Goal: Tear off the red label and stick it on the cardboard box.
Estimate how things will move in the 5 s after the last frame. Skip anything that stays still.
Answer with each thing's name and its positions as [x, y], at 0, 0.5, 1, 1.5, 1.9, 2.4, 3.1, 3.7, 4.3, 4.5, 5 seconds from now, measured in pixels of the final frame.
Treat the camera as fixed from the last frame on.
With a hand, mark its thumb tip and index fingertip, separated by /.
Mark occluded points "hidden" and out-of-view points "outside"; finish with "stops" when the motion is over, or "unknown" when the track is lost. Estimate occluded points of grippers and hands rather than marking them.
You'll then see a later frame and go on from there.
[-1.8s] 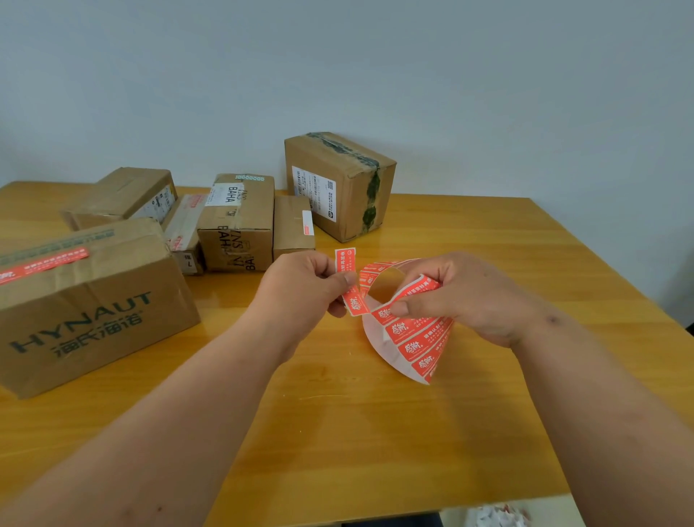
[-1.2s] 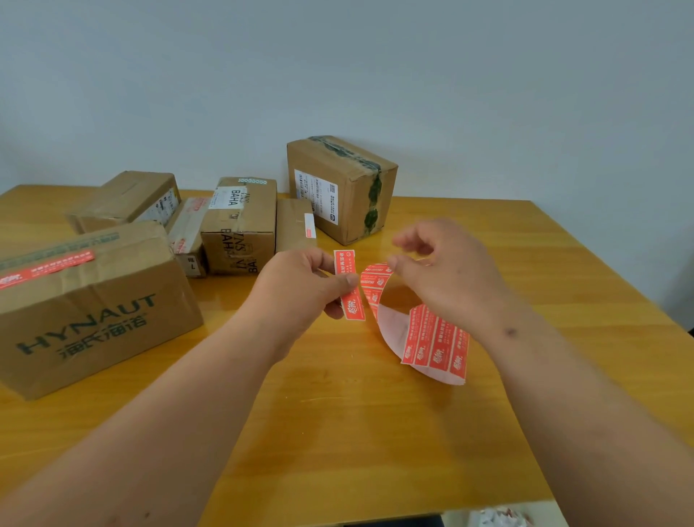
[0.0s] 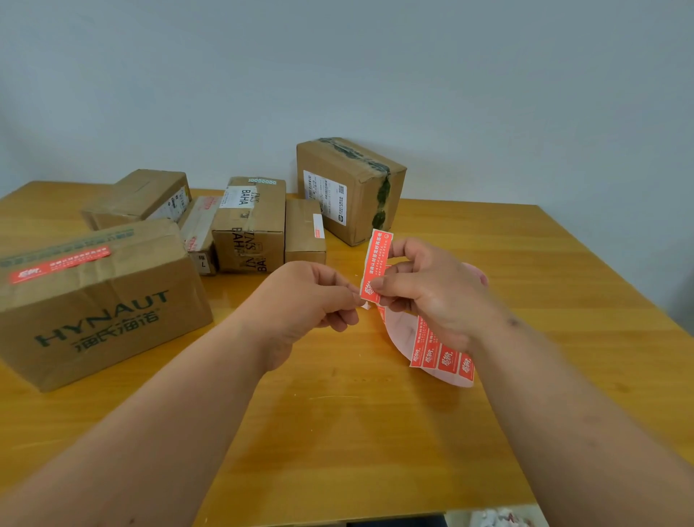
red label: [376, 265] [376, 266] [362, 294] [364, 292] [395, 262] [365, 268] [317, 257] [288, 248] [298, 261] [302, 280] [314, 280]
small narrow cardboard box: [305, 230] [305, 230] [305, 230] [305, 230] [305, 230] [305, 230] [305, 230] [305, 230] [305, 230] [307, 253] [308, 279]
white backing paper scrap: hidden hidden hidden [338, 289] [310, 358] [318, 351] stops
left hand: [358, 299]/[361, 304] [358, 296]/[361, 303] [361, 293]/[358, 304] [336, 305]/[334, 316] [309, 338]/[302, 353] [341, 285]/[338, 292] [297, 255]/[313, 260] [265, 254]/[272, 245] [270, 266]/[272, 241] [264, 259]/[266, 246] [275, 300]/[266, 273]
right hand: [367, 287]/[369, 260] [361, 287]/[377, 246] [354, 290]/[356, 298] [377, 283]/[371, 292] [414, 253]/[408, 269] [388, 253]/[384, 268] [325, 255]/[326, 239] [305, 235]/[301, 246] [313, 242]/[311, 255] [318, 258]/[319, 275] [336, 260]/[333, 278]

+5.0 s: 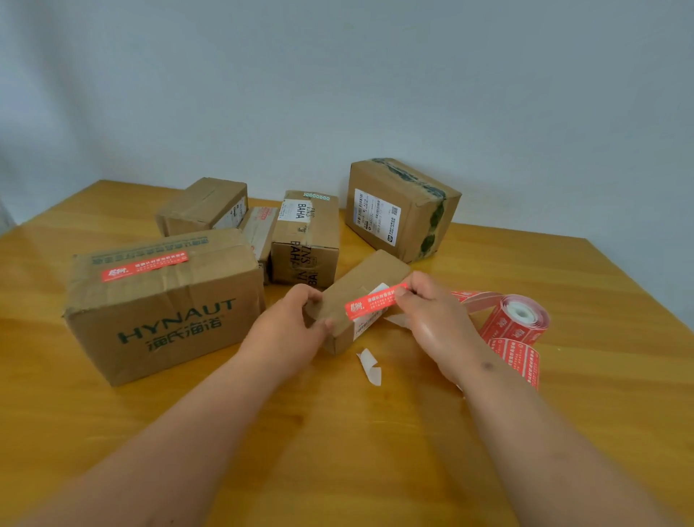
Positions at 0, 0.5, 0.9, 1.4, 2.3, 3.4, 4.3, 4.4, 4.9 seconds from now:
red label: [375, 301] [376, 283] [361, 292] [364, 311] [339, 323] [343, 328] [347, 331] [348, 331] [355, 332]
small narrow cardboard box: [360, 298] [358, 301] [351, 332] [350, 342] [345, 352] [345, 351] [343, 350] [346, 350] [353, 348]
left hand: [333, 317]/[324, 289] [353, 328]/[334, 280] [323, 348]/[339, 296] [329, 345]/[331, 307] [303, 325]/[318, 313] [323, 319]/[323, 314] [320, 321]/[320, 316] [319, 319]/[320, 316] [331, 312]/[325, 307]
right hand: [399, 283]/[393, 301] [402, 270]/[391, 284] [381, 282]/[371, 295] [388, 285]/[388, 313] [358, 295]/[361, 320] [345, 309]/[366, 326] [347, 317]/[384, 300] [353, 317]/[387, 297] [376, 304]/[386, 299]

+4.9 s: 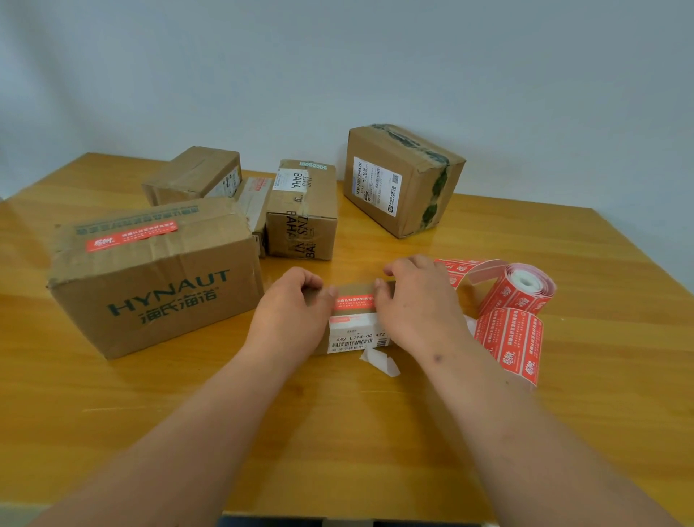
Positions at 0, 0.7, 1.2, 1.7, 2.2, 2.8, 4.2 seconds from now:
roll of red labels with loose strip: [515, 298] [515, 298] [515, 298] [463, 290] [471, 329] [469, 354] [466, 376]
red label: [354, 302] [340, 301] [320, 305] stops
small narrow cardboard box: [351, 318] [352, 318] [335, 319] stops
left hand: [329, 282]/[323, 278] [336, 291]/[324, 275] [331, 280]/[331, 249] [384, 267]/[385, 242] [425, 262]/[417, 247] [439, 271]/[442, 272] [428, 293]/[417, 329]
right hand: [375, 274]/[386, 269] [366, 285]/[378, 280] [397, 282]/[397, 253] [453, 259]/[441, 253] [468, 306]/[458, 284] [450, 298]/[442, 308] [421, 319]/[431, 331]

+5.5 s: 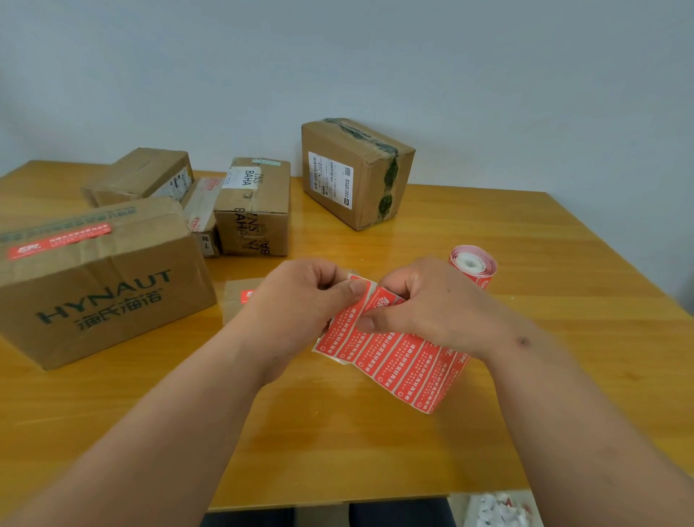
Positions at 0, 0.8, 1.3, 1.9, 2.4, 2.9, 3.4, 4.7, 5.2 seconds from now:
roll of red labels with loose strip: [407, 353] [409, 365] [414, 361] [417, 364] [413, 337] [412, 345] [414, 347] [403, 356] [403, 356]
red label: [345, 315] [348, 315] [356, 305] [358, 306] [355, 293] [364, 291] [358, 288] [348, 286] [359, 303]
left hand: [367, 278]/[360, 304] [366, 291]/[364, 310] [367, 284]/[367, 301] [364, 282]/[363, 303] [364, 279]/[360, 295] [369, 280]/[367, 296] [365, 280]/[362, 292] [357, 277]/[355, 277] [366, 283]/[361, 284]
right hand: [353, 321]/[364, 317] [353, 328]/[362, 321] [353, 327]/[365, 311] [356, 324]/[365, 315] [371, 316]/[376, 286] [366, 332]/[369, 311] [364, 320]/[377, 304] [376, 239]/[369, 252] [364, 260]/[367, 279]

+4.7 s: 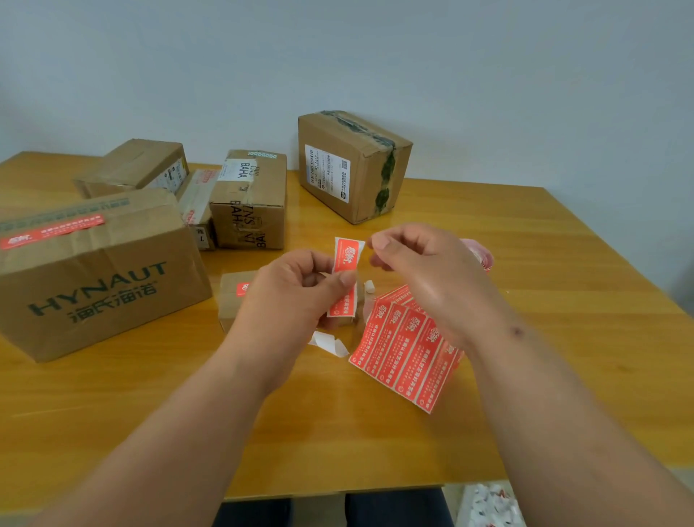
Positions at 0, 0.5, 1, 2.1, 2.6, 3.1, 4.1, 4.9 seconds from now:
red label: [345, 278] [356, 295] [358, 278] [355, 280] [317, 253] [336, 242] [332, 241] [337, 278]
white backing paper scrap: hidden hidden hidden hidden [359, 268] [366, 284] hidden hidden
left hand: [354, 269]/[351, 270] [363, 275]/[357, 276] [367, 277]/[362, 281] [356, 271]/[356, 291] [288, 257]/[303, 254] [308, 243]/[320, 244] [314, 244]/[324, 241] [345, 296]/[351, 266]
right hand: [373, 231]/[366, 244] [360, 252]/[363, 271] [365, 264]/[355, 283] [360, 270]/[362, 294] [437, 240]/[437, 247] [342, 285]/[324, 229] [334, 260]/[339, 239] [336, 270]/[330, 274]

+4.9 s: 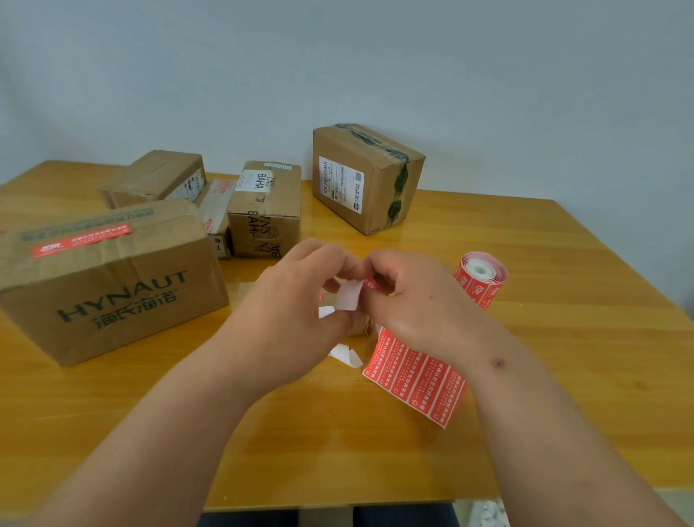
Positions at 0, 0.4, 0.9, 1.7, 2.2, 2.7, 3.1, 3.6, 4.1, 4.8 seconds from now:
red label: [356, 290] [329, 265] [320, 266] [340, 243] [317, 253] [300, 265] [297, 269] [296, 270] [290, 284] [295, 289]
small narrow cardboard box: [323, 313] [323, 313] [300, 310] [300, 311] [304, 309] stops
left hand: [363, 308]/[369, 278] [309, 253]/[310, 228] [266, 307]/[261, 251] [237, 246]/[231, 288] [255, 293]/[240, 301] [254, 282]/[244, 302] [264, 286]/[265, 265] [281, 305]/[291, 294] [263, 269]/[260, 286] [264, 278]/[259, 295]
right hand: [354, 282]/[348, 286] [342, 267]/[357, 268] [338, 264]/[344, 282] [358, 243]/[359, 259] [340, 244]/[338, 264] [322, 257]/[324, 277] [318, 256]/[323, 277] [316, 255]/[319, 277] [307, 265]/[313, 285] [311, 267]/[319, 279]

